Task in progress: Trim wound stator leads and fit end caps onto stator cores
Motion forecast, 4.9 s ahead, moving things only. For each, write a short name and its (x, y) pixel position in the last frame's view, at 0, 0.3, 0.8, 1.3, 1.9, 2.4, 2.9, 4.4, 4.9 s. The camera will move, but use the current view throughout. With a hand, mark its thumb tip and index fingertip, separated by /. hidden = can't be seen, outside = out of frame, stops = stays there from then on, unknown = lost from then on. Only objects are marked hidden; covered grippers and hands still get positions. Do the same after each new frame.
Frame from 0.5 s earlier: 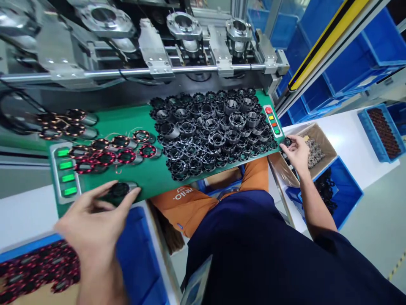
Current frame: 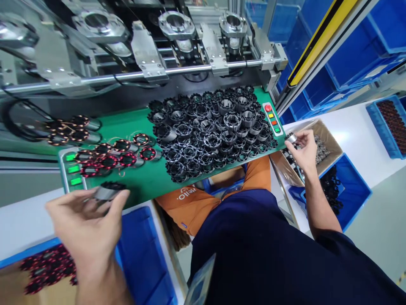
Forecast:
unwound stator core with black end caps: (110, 191) (103, 190) (121, 186) (167, 7) (173, 20) (178, 23) (176, 21) stops
unwound stator core with black end caps: (291, 139) (294, 138) (292, 130) (236, 16) (233, 19) (232, 31) (233, 23) stops
left hand: (135, 195)/(95, 178) (130, 194)/(81, 176) (133, 185)/(108, 166) (174, 18)/outside (178, 35)/(179, 18) (189, 65)/(169, 3) (178, 137)/(172, 133) unknown
right hand: (284, 141)/(292, 133) (286, 142)/(293, 130) (282, 132)/(289, 123) (229, 24)/(228, 6) (228, 29)/(227, 18) (233, 51)/(220, 18) (188, 134)/(191, 131) (291, 134)/(292, 130) (282, 142)/(286, 133)

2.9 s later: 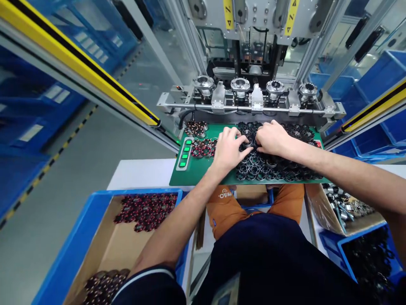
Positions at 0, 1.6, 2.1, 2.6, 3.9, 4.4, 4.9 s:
unwound stator core with black end caps: hidden hidden hidden (195, 149) (202, 75) (204, 83) (203, 80)
unwound stator core with black end caps: hidden (339, 171) (332, 176) (347, 154) (243, 79) (238, 81) (238, 83)
right hand: (257, 147)/(260, 146) (338, 169)/(337, 166) (326, 174)/(330, 168) (335, 156)/(342, 147) (241, 87)/(238, 76) (234, 86)/(236, 76) (240, 102)/(237, 80)

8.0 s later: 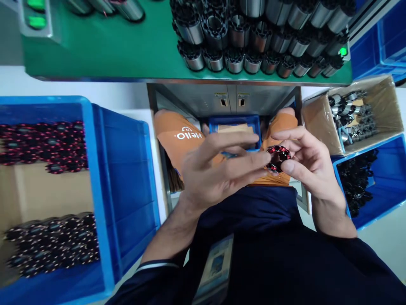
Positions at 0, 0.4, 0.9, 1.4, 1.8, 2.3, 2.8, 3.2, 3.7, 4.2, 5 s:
stator wound with red wire: (277, 158) (288, 143) (258, 143) (245, 156) (252, 149) (238, 142) (239, 150) (238, 140) (234, 125) (234, 126) (242, 142)
left hand: (268, 174)/(268, 157) (256, 160)/(264, 164) (241, 150)/(238, 143) (234, 149)/(235, 151) (227, 141)/(228, 149) (253, 163)/(237, 115) (250, 158)/(241, 128) (250, 144)/(244, 127) (254, 125)/(235, 112) (250, 124)/(240, 113) (241, 127)/(251, 142)
right hand: (271, 170)/(271, 139) (289, 153)/(290, 128) (251, 158)/(259, 130) (243, 176)/(240, 132) (250, 160)/(249, 123) (240, 157)/(230, 113) (237, 152)/(235, 146) (267, 111)/(272, 117) (248, 125)/(248, 125) (247, 124)/(248, 126) (251, 145)/(249, 141)

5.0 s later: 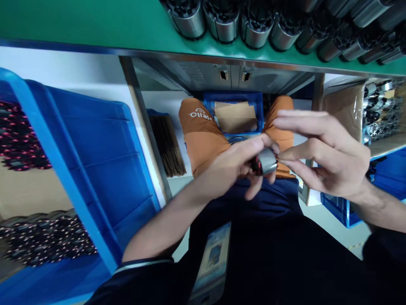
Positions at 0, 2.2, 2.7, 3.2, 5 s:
stator wound with red wire: (265, 162) (262, 158) (256, 158) outside outside
stator wound with red wire: outside outside outside outside (284, 140)
left hand: (269, 150)/(273, 158) (266, 166)/(279, 153) (253, 159)/(254, 142) outside (257, 163)/(277, 168)
right hand: (276, 167)/(276, 166) (310, 176)/(330, 162) (305, 162)/(321, 174) (283, 171)/(285, 176) (298, 152)/(277, 121)

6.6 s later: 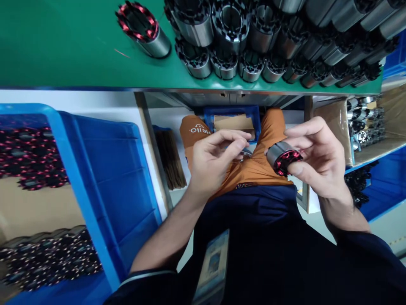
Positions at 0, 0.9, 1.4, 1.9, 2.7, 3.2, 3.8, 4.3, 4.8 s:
stator wound with red wire: (284, 158) (269, 164) (263, 155) (261, 155) (259, 162) (273, 174) (276, 174) (284, 182) (281, 174)
left hand: (253, 139)/(252, 145) (278, 177)/(283, 153) (283, 160)/(268, 140) (285, 158)/(271, 143) (287, 164)/(275, 155) (281, 184)/(289, 169) (277, 185)/(288, 172) (280, 184)/(291, 177) (278, 180)/(291, 179)
right hand: (278, 170)/(283, 136) (268, 172)/(264, 120) (305, 145)/(305, 135) (292, 150)/(293, 152) (275, 167)/(276, 167) (283, 181)/(299, 163) (287, 185)/(305, 186) (285, 188)/(298, 189) (290, 187)/(298, 187)

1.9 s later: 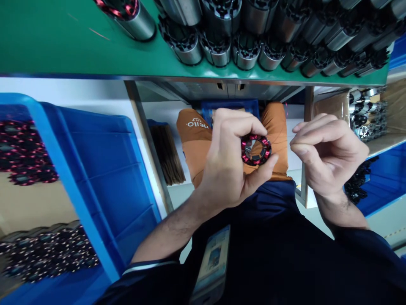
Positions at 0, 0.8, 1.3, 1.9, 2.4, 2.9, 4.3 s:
stator wound with red wire: (256, 149) (254, 157) (269, 170) (271, 169) (280, 177) (276, 169) (137, 29)
left hand: (282, 153)/(267, 136) (284, 159)/(271, 150) (278, 180)/(287, 165) (274, 181)/(286, 167) (277, 180)/(288, 173) (274, 176)/(288, 175) outside
right hand: (289, 145)/(291, 147) (271, 163)/(272, 163) (280, 177)/(296, 158) (284, 181)/(303, 182) (282, 184)/(296, 186) (287, 183)/(296, 184) (271, 167)/(270, 172)

